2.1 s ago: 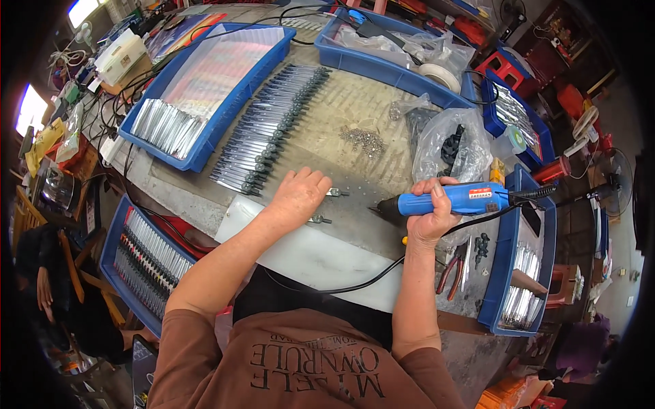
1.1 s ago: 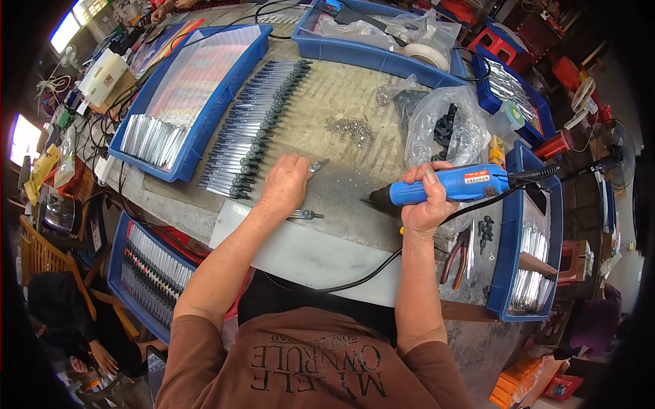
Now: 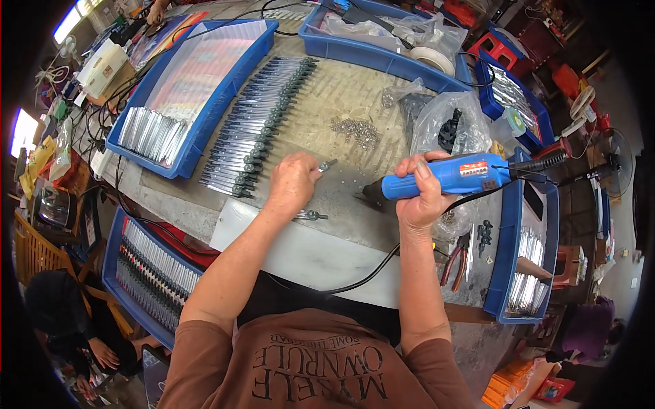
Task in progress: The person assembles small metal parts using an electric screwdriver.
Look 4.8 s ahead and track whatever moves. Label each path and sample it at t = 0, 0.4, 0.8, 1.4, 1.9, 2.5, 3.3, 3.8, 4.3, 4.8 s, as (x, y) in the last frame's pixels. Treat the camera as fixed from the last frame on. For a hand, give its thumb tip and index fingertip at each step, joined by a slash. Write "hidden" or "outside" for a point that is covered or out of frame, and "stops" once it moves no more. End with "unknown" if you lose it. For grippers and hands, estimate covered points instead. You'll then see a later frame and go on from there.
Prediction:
blue electric screwdriver: (448, 177) (402, 126) (395, 120) (383, 113) (353, 90) (426, 143) (458, 181) stops
left hand: (318, 173)/(312, 169) (322, 174)/(315, 170) (323, 174)/(317, 171) (322, 176)/(320, 170) (323, 175)/(322, 169) (319, 171)/(316, 164) (308, 168)/(312, 158) stops
right hand: (421, 164)/(434, 147) (362, 123)/(374, 110) (358, 117)/(369, 106) (341, 116)/(358, 103) (320, 110)/(330, 99) (390, 132)/(403, 120) (437, 166)/(440, 158) stops

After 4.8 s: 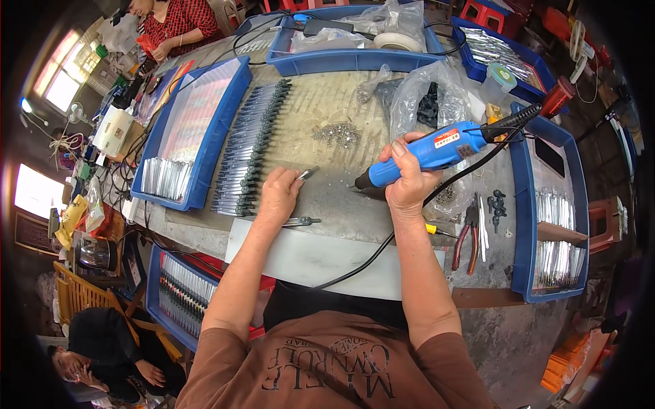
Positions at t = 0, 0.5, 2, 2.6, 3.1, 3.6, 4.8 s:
blue electric screwdriver: (432, 151) (432, 152) (432, 151) (349, 117) (337, 114) (318, 106) (410, 143)
metal drawing compass with dark head: (302, 176) (308, 184) (305, 176) (313, 177) stops
left hand: (300, 181)/(298, 175) (307, 188)/(303, 180) (306, 183)/(299, 179) (312, 183)/(305, 180) stops
right hand: (399, 144)/(407, 133) (400, 143)/(408, 135) (400, 143)/(406, 134) (313, 125)/(327, 111) (305, 125)/(317, 110) (290, 128)/(298, 116) (369, 138)/(386, 122)

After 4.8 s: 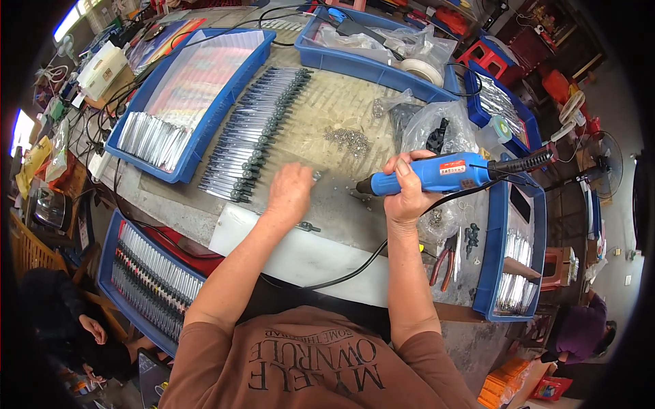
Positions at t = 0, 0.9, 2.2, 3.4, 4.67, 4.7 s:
blue electric screwdriver: (435, 174) (438, 180) (378, 127) (448, 183) stops
metal drawing compass with dark head: (313, 177) (331, 189) (335, 191) (321, 182) (305, 209) (304, 210)
left hand: (310, 182)/(308, 175) (327, 195)/(324, 190) (330, 194)/(328, 191) (318, 185)/(322, 176) (300, 208)/(303, 201) (302, 208)/(305, 202)
right hand: (403, 160)/(417, 149) (409, 169)/(420, 158) (340, 138)/(353, 128) (421, 170)/(429, 161) (428, 165)/(433, 157) (428, 165)/(434, 158)

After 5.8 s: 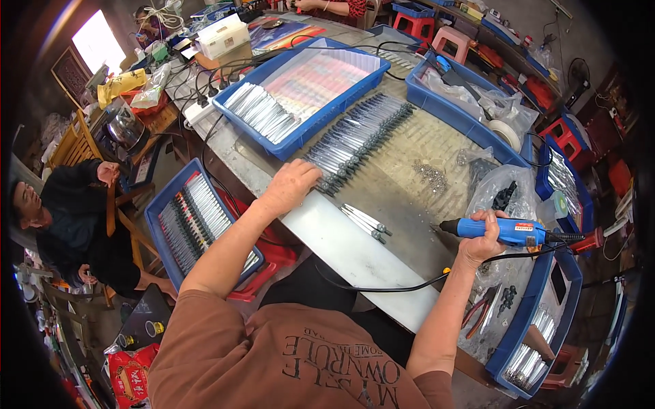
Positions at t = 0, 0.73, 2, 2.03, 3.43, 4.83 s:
metal drawing compass with dark head: (321, 188) (321, 188) (320, 189) (320, 190) (385, 205) (401, 200)
left hand: (314, 183)/(319, 175) (316, 184)/(318, 178) (313, 187)/(315, 180) (313, 187)/(315, 180) (377, 205)/(381, 198) (396, 203)/(397, 197)

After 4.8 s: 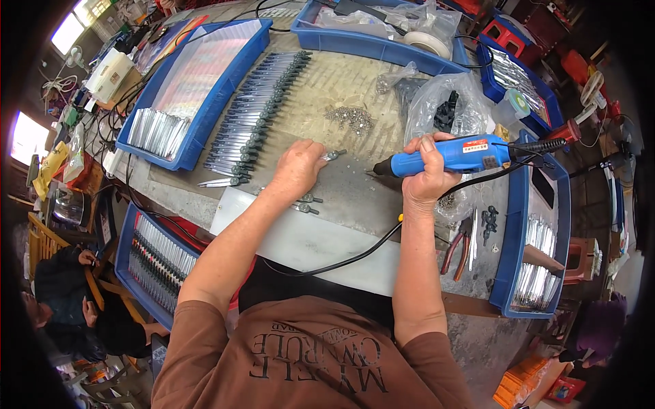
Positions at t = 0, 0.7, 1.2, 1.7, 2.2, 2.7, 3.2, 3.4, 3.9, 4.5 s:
blue electric screwdriver: (455, 155) (443, 148) (401, 116) (399, 112) (371, 101) (359, 99) (436, 136) (448, 147) (458, 156) (455, 155)
metal drawing compass with dark head: (326, 156) (329, 156) (335, 158) (337, 159) (336, 160) (337, 160) (340, 156) (331, 151) (352, 175) (353, 174)
left hand: (323, 161)/(320, 154) (326, 162)/(321, 156) (329, 163)/(325, 158) (330, 164)/(327, 159) (330, 163)/(326, 159) (330, 162)/(329, 159) (322, 168)/(326, 160) (320, 163)/(323, 156) (344, 181)/(343, 176) (346, 180)/(342, 177)
right hand: (428, 140)/(437, 132) (413, 135)/(421, 126) (365, 111)/(379, 100) (359, 109)/(377, 97) (337, 106)/(354, 92) (324, 110)/(339, 95) (392, 126)/(418, 105) (408, 134)/(433, 116) (425, 140)/(442, 128) (420, 141)/(438, 128)

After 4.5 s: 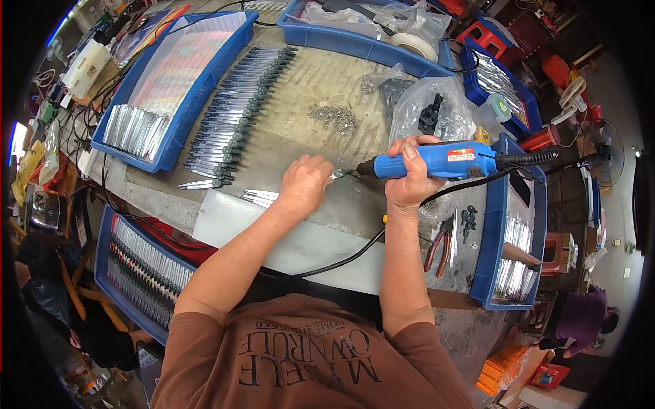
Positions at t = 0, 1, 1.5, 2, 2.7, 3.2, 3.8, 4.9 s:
blue electric screwdriver: (442, 161) (423, 151) (416, 142) (373, 102) (450, 175) stops
metal drawing compass with dark head: (336, 174) (336, 174) (337, 175) (337, 175) (324, 167) (288, 189) (273, 185) (273, 185)
left hand: (329, 180)/(326, 177) (331, 180)/(327, 175) (331, 180)/(328, 176) (331, 180)/(330, 178) (315, 174)/(315, 165) (274, 191)/(282, 184) (202, 189)/(204, 180) (199, 194)/(202, 187)
right hand: (409, 146)/(427, 134) (386, 139)/(401, 127) (379, 133)/(394, 121) (339, 114)/(353, 103) (416, 158)/(432, 143) (420, 156)/(430, 143) (425, 155)/(436, 144) (427, 155)/(435, 144)

